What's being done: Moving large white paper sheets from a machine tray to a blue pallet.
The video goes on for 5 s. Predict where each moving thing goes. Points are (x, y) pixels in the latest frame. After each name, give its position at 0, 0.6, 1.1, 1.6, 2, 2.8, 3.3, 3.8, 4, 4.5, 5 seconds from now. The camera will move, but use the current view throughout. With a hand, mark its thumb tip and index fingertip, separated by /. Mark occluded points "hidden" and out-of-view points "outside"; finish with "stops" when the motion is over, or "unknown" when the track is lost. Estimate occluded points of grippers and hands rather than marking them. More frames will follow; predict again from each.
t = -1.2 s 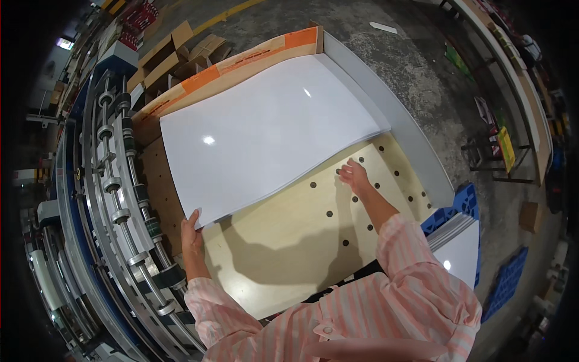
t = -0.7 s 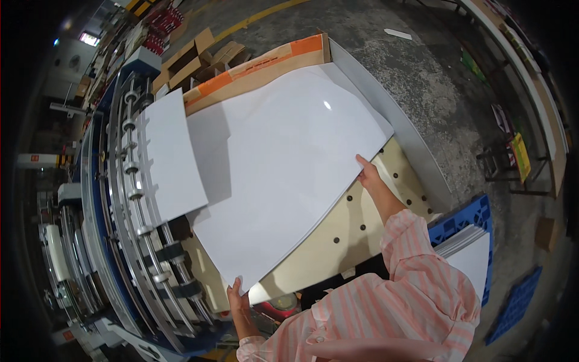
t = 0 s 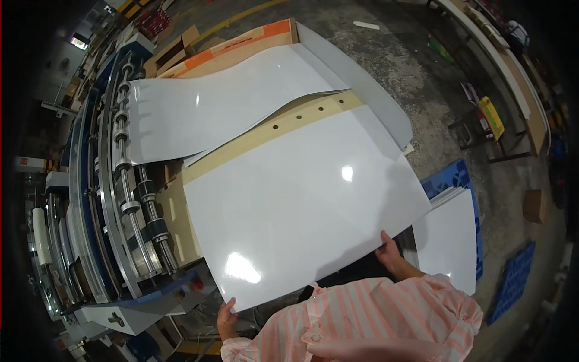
stack of large glossy white paper sheets: (303, 208) (310, 195) (294, 191) (354, 263) (395, 302) (462, 277) (448, 253) (449, 248) stops
left hand: (234, 299)/(233, 293) (208, 259)/(208, 260) (194, 270)/(198, 268) (206, 299)/(210, 293) (238, 262)/(243, 257) (442, 195)/(436, 196) (425, 205)/(416, 197) (415, 232)/(415, 222) (377, 283)/(370, 276) (326, 262)/(324, 259) (311, 236)/(311, 235)
right hand: (384, 231)/(380, 229) (372, 228)/(366, 230) (397, 153)/(394, 156) (456, 246)/(451, 249) (457, 317)/(450, 319) (459, 336)/(455, 335) (438, 315)/(433, 322) (447, 290)/(451, 292) (430, 283)/(438, 279) (413, 259)/(415, 257) (398, 218)/(400, 218)

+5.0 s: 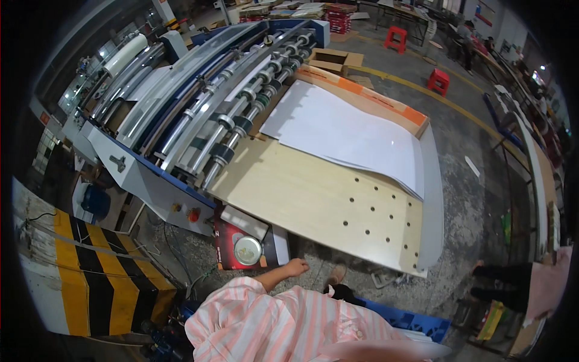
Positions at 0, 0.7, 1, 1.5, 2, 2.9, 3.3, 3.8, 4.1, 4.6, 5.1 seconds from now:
stack of large glossy white paper sheets: (348, 134) (348, 134) (346, 142) (335, 142) (339, 129) (355, 129) (362, 133) stops
left hand: (308, 267)/(308, 267) (293, 161)/(295, 161) (298, 157)/(297, 154) (264, 144)/(259, 145) (269, 149)/(270, 147) (286, 151)/(287, 134) (284, 160)/(281, 144) (287, 219)/(288, 204) (285, 218)/(287, 205) (285, 218)/(287, 205) (276, 210)/(269, 196)
right hand: (370, 315)/(371, 317) (376, 203)/(375, 205) (385, 173)/(384, 177) (364, 211)/(364, 213) (362, 211)/(360, 212) (366, 206)/(364, 207) (364, 218)/(363, 219) (382, 245)/(381, 244) (383, 250)/(381, 250) (384, 246)/(384, 245) (440, 242)/(440, 244)

